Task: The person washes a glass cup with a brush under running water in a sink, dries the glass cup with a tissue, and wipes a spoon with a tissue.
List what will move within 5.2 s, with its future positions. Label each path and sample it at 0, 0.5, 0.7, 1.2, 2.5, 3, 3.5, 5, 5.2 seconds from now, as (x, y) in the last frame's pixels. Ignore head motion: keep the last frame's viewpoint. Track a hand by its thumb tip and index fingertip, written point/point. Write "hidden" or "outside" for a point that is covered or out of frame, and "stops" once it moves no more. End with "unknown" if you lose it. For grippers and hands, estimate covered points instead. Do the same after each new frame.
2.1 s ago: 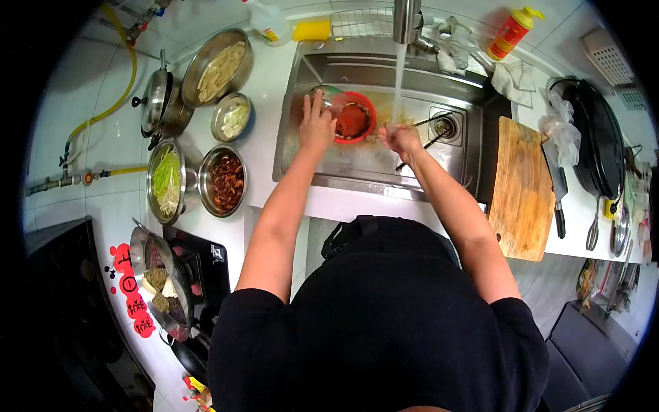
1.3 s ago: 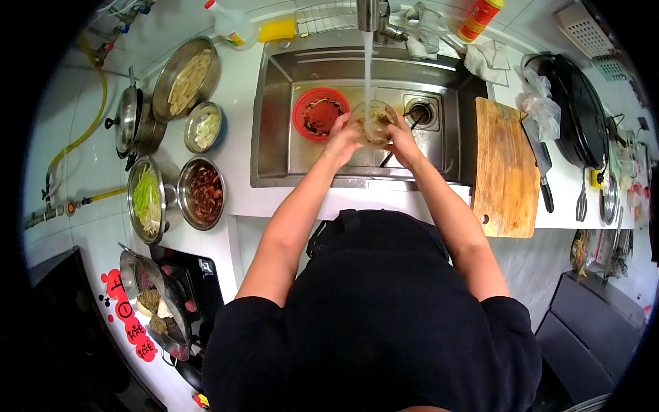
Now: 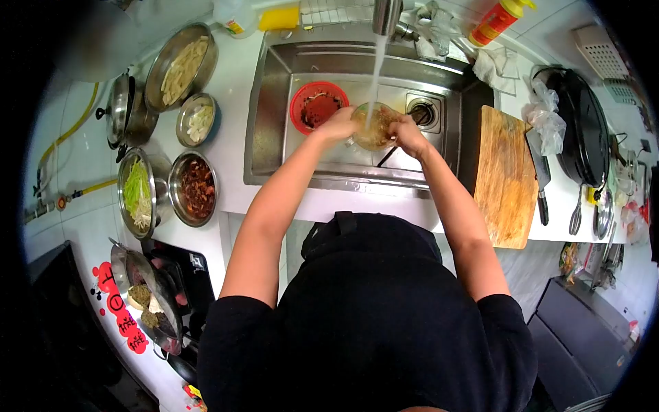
clear glass cup: (375, 126) (376, 131) (377, 126) (378, 124) (364, 112) (330, 108) (302, 97) (378, 117) (372, 116)
white dish brush with dark bristles: (460, 47) (460, 40) (460, 37) (462, 27) (365, 132) (368, 102) (380, 122) (383, 134) (395, 112)
left hand: (359, 128)/(364, 114) (363, 131)/(373, 124) (357, 120)/(379, 120) (351, 109)/(376, 113) (359, 110)/(358, 99) (314, 99)/(324, 95) (312, 110)/(303, 81) (374, 112)/(370, 97) (370, 108)/(370, 98)
right hand: (388, 129)/(377, 112) (463, 45)/(468, 36) (464, 47)/(469, 35) (480, 30)/(473, 11) (385, 134)/(377, 136) (409, 113)/(394, 102) (408, 144)/(400, 129) (391, 139)/(392, 135) (397, 123)/(394, 113)

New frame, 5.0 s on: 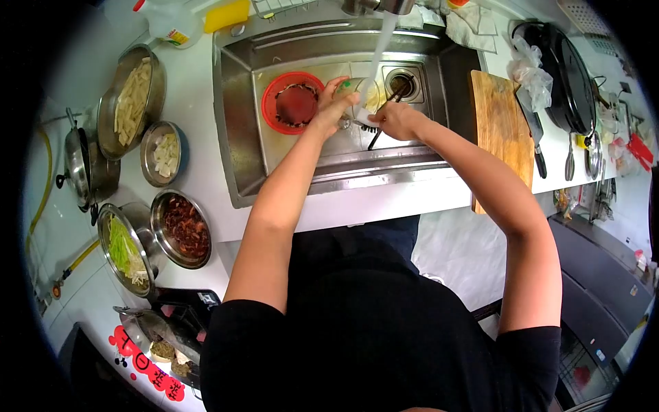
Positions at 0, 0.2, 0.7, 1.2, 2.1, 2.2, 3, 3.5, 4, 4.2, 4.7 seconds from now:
clear glass cup: (362, 100) (356, 100) (350, 104) (355, 107) (361, 106) (356, 99) (349, 81) (357, 90) (353, 87) (360, 98) (358, 100)
white dish brush with dark bristles: (383, 124) (391, 95) (382, 98) (390, 92) (393, 108) (394, 96) (370, 105) (381, 77) (375, 110) (388, 100) (376, 122)
left hand: (359, 95)/(348, 78) (353, 91)/(349, 80) (348, 96)/(347, 87) (347, 96)/(349, 92) (343, 94)/(350, 91) (342, 91)/(350, 89) (328, 82)/(339, 85) (340, 75)/(351, 77) (339, 83)/(340, 78) (353, 85)/(354, 81) (352, 94)/(348, 86)
right hand: (385, 123)/(384, 118) (388, 103)/(381, 93) (391, 108)/(387, 103) (391, 101)/(390, 98) (404, 109)/(395, 110) (400, 106)/(396, 106) (364, 98)/(350, 96) (387, 95)/(382, 87) (372, 100)/(362, 106) (389, 107)/(387, 102) (377, 124)/(368, 121)

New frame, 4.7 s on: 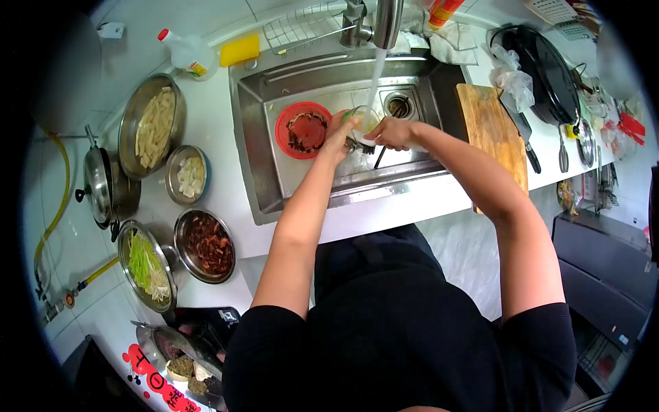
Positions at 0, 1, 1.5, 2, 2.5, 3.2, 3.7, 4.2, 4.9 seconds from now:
clear glass cup: (361, 125) (355, 123) (349, 117) (353, 121) (368, 118) (351, 126) stops
white dish brush with dark bristles: (379, 141) (379, 130) (411, 115) (420, 122) (432, 124) (403, 133) (403, 103) (420, 75) (400, 127)
left hand: (356, 119)/(352, 113) (357, 114)/(346, 107) (344, 105)/(336, 100) (332, 111)/(350, 104) (359, 128)/(361, 108) (350, 138)/(362, 126) (352, 138)/(351, 131) (348, 144)/(343, 133) (352, 145)/(334, 119)
right hand: (380, 143)/(372, 142) (390, 133)/(387, 128) (417, 122)/(404, 117) (425, 126)/(415, 118) (438, 129)/(428, 118) (415, 134)/(407, 127) (418, 117)/(411, 104) (429, 93)/(416, 78) (381, 113)/(374, 110)

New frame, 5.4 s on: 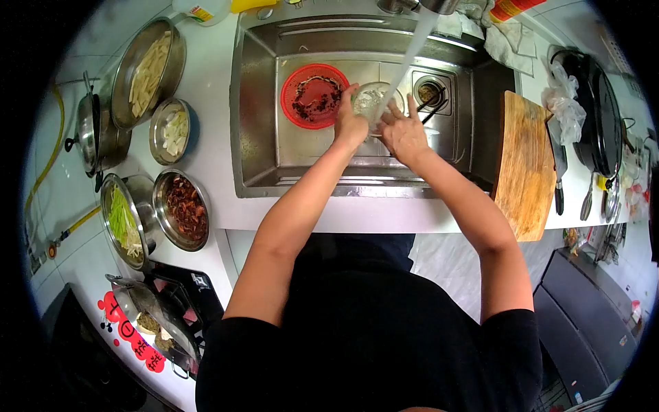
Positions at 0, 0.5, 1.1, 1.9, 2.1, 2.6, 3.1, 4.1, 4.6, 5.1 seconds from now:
clear glass cup: (376, 106) (381, 106) (371, 100) (377, 101) (379, 100) (378, 102) (388, 107) (378, 111) (371, 120) (379, 111)
gray scouring cloth: outside outside outside (377, 137) (382, 136) (383, 136) (392, 134) (386, 120) (385, 147) (381, 134)
left hand: (366, 119)/(357, 88) (365, 117)/(361, 85) (367, 118)/(350, 89) (369, 123)/(362, 79) (372, 123)/(366, 86) (375, 126)/(360, 92) (388, 128)/(363, 92) (373, 130)/(357, 97) (360, 122)/(341, 106) (371, 124)/(350, 91)
right hand: (383, 133)/(382, 124) (385, 133)/(373, 126) (468, 23)/(472, 9) (377, 142)/(374, 127) (383, 140)/(376, 126) (389, 137)/(380, 135) (401, 138)/(392, 135) (399, 128)/(392, 127) (394, 147)/(384, 142) (388, 143)/(392, 139)

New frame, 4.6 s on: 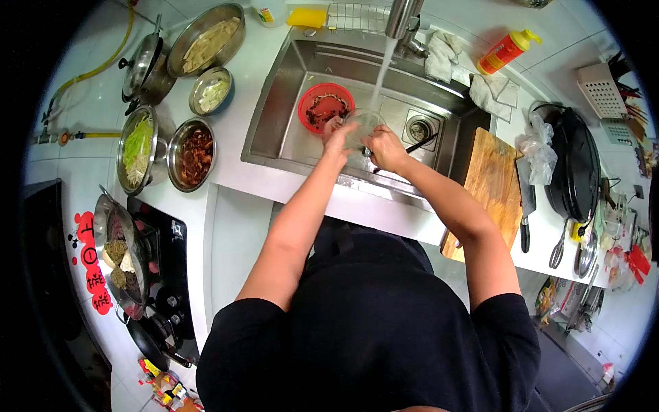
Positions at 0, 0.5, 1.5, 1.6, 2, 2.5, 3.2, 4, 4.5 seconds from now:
clear glass cup: (362, 129) (371, 124) (362, 113) (365, 114) (367, 128) (368, 118) (354, 121) (362, 128) (374, 111)
gray scouring cloth: (369, 152) (368, 143) (360, 131) (358, 130) (371, 116) (376, 123) (367, 122) (378, 120) (378, 132)
left hand: (354, 126)/(343, 114) (362, 131)/(353, 105) (357, 115)/(353, 98) (357, 116)/(355, 100) (353, 127)/(360, 105) (357, 120)/(359, 99) (342, 99)/(361, 114) (350, 104)/(351, 106) (353, 103)/(354, 103)
right hand: (375, 153)/(368, 146) (372, 150)/(376, 148) (367, 136)/(360, 134) (367, 136)/(358, 131) (380, 126)/(363, 118) (376, 131)/(372, 126) (360, 133)/(360, 124) (375, 108)/(374, 116) (367, 134)/(381, 119)

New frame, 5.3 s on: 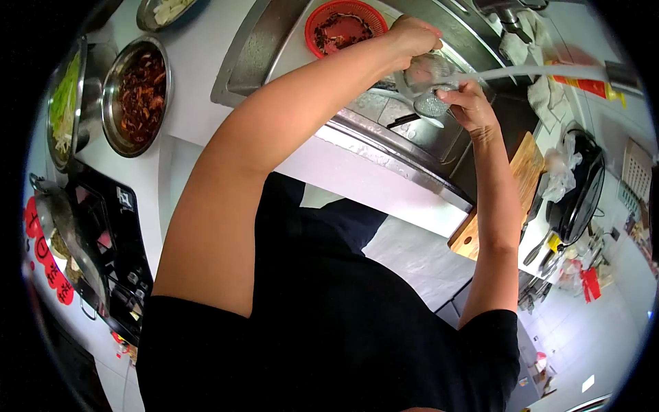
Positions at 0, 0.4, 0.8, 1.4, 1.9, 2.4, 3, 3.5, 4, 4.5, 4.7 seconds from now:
clear glass cup: (427, 76) (425, 72) (419, 77) (426, 74) (426, 81) (432, 78) (429, 70) (438, 75) (442, 84) (424, 73) (432, 77)
gray scouring cloth: (432, 102) (431, 101) (430, 102) (431, 86) (424, 92) (437, 94) (448, 90) (483, 100) (449, 77) (441, 62) (432, 65)
left hand: (442, 46)/(443, 38) (446, 42)/(445, 37) (440, 50)/(445, 44) (429, 52)/(434, 45) (432, 53)/(437, 46) (449, 47)/(457, 43) (425, 38)/(428, 25) (415, 44)/(423, 30) (431, 52)/(432, 42) (410, 58)/(410, 47) (416, 61)/(419, 54)
right hand: (439, 93)/(432, 77) (437, 95)/(430, 69) (435, 93)/(426, 72) (408, 76)/(427, 60) (421, 81)/(422, 70) (441, 88)/(433, 70) (446, 105)/(440, 83) (485, 106)/(479, 87) (448, 86)/(443, 80) (432, 58)/(438, 57) (430, 58)/(433, 59)

